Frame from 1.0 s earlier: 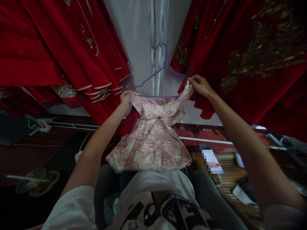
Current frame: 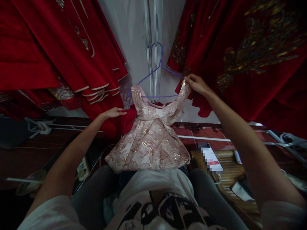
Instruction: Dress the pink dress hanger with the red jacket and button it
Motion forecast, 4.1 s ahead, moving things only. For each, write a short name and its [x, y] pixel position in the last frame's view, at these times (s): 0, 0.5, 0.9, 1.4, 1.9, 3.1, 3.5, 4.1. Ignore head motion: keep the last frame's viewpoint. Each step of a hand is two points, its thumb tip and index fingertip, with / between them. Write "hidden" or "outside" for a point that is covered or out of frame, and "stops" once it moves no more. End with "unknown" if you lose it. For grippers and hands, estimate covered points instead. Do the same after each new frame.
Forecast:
pink brocade dress: [152, 136] [151, 136] [147, 148] stops
small red jacket: [129, 119] [132, 100] [139, 94] [150, 91] [157, 90] [158, 100] stops
left hand: [127, 115]/[125, 114] [140, 77]/[138, 77] [144, 69]/[143, 71] [142, 79]/[141, 81] [144, 82]/[143, 82] [151, 102]/[148, 101] [153, 103]/[153, 102] [155, 103]/[156, 102]
right hand: [185, 78]/[186, 82] [182, 80]/[184, 84] [166, 90]/[171, 93] [163, 89]/[167, 84] [194, 85]/[194, 79] [154, 102]/[153, 98] [154, 99]/[154, 97] [155, 100]/[154, 96]

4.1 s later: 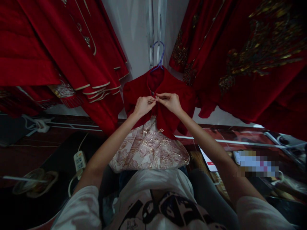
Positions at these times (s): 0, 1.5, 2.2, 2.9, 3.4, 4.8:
left hand: [156, 103]/[157, 102] [146, 111]/[143, 109] [142, 112]/[139, 108] [143, 110]/[140, 107] [141, 108]/[141, 106] [141, 116]/[139, 113]
right hand: [156, 100]/[156, 95] [155, 108]/[154, 106] [145, 110]/[145, 108] [144, 108]/[144, 107] [144, 107]/[144, 106] [152, 125]/[154, 122]

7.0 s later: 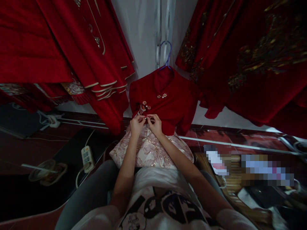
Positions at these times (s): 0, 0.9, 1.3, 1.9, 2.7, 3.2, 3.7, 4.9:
left hand: [145, 119]/[146, 117] [147, 118]/[146, 117] [146, 117]/[145, 117] [147, 117]/[147, 118] [148, 106]/[148, 104] [161, 98]/[160, 94] [165, 96]/[163, 94] [164, 97]/[163, 95]
right hand: [149, 118]/[147, 116] [151, 119]/[151, 116] [149, 120]/[149, 116] [148, 121]/[149, 116] [153, 123]/[156, 121] [153, 121]/[157, 123] stops

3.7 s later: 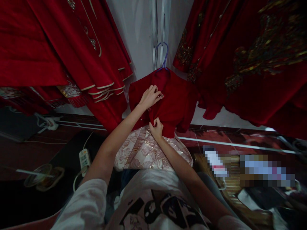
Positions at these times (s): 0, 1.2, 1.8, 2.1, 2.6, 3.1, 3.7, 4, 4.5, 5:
pink brocade dress: [149, 150] [149, 150] [149, 150] [149, 150] [149, 150] [149, 150] [154, 135] [155, 133] [154, 137] [154, 136]
small red jacket: [162, 103] [162, 102] [162, 102] [162, 101] [165, 100] [165, 86] [162, 105] stops
left hand: [162, 97]/[161, 95] [161, 98]/[160, 96] [162, 98]/[160, 97] [161, 95]/[161, 93] [146, 90]/[140, 81] [134, 80]/[134, 79] [136, 80]/[139, 88] [137, 82]/[136, 88] [156, 99]/[155, 100] [158, 101]/[158, 102]
right hand: [151, 122]/[155, 125] [149, 121]/[153, 124] [149, 121]/[152, 123] [156, 108]/[156, 113] [166, 84]/[176, 83] [179, 76]/[187, 82] [193, 86]/[192, 88] [201, 83]/[199, 84] [187, 89]/[184, 88] [208, 88]/[208, 88]

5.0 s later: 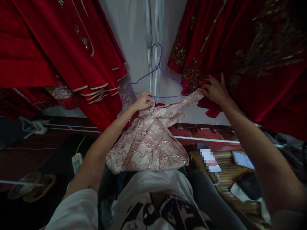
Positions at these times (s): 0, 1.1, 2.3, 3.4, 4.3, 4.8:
small red jacket: [159, 105] [159, 105] [131, 114] [129, 118] [133, 99] [135, 95]
left hand: [154, 102]/[154, 103] [140, 90]/[141, 90] [133, 118]/[135, 110] [131, 117]/[130, 113] [143, 75]/[141, 76] [139, 71]/[137, 73]
right hand: [201, 89]/[201, 89] [185, 77]/[184, 77] [184, 78]/[184, 78] [184, 78]/[184, 81] [178, 81]/[184, 87] [159, 91]/[162, 90]

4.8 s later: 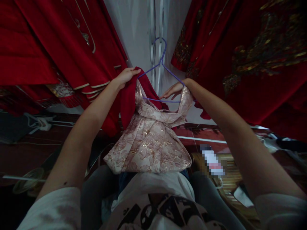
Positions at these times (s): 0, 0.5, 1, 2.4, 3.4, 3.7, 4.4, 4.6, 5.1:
small red jacket: [137, 95] [147, 91] [161, 89] [159, 100] stops
left hand: [141, 69]/[139, 71] [140, 68]/[141, 71] [143, 73]/[142, 74] [152, 99]/[153, 92] [154, 103]/[154, 99] [153, 104]/[152, 99] [154, 104]/[154, 101] [154, 104]/[155, 102] [156, 101]/[156, 100]
right hand: [162, 90]/[165, 89] [163, 99]/[166, 95] [199, 76]/[199, 75] [157, 97]/[157, 91] [157, 100]/[159, 94] [158, 99]/[161, 94] [159, 104]/[160, 99] [158, 103]/[160, 98] [157, 100]/[159, 96]

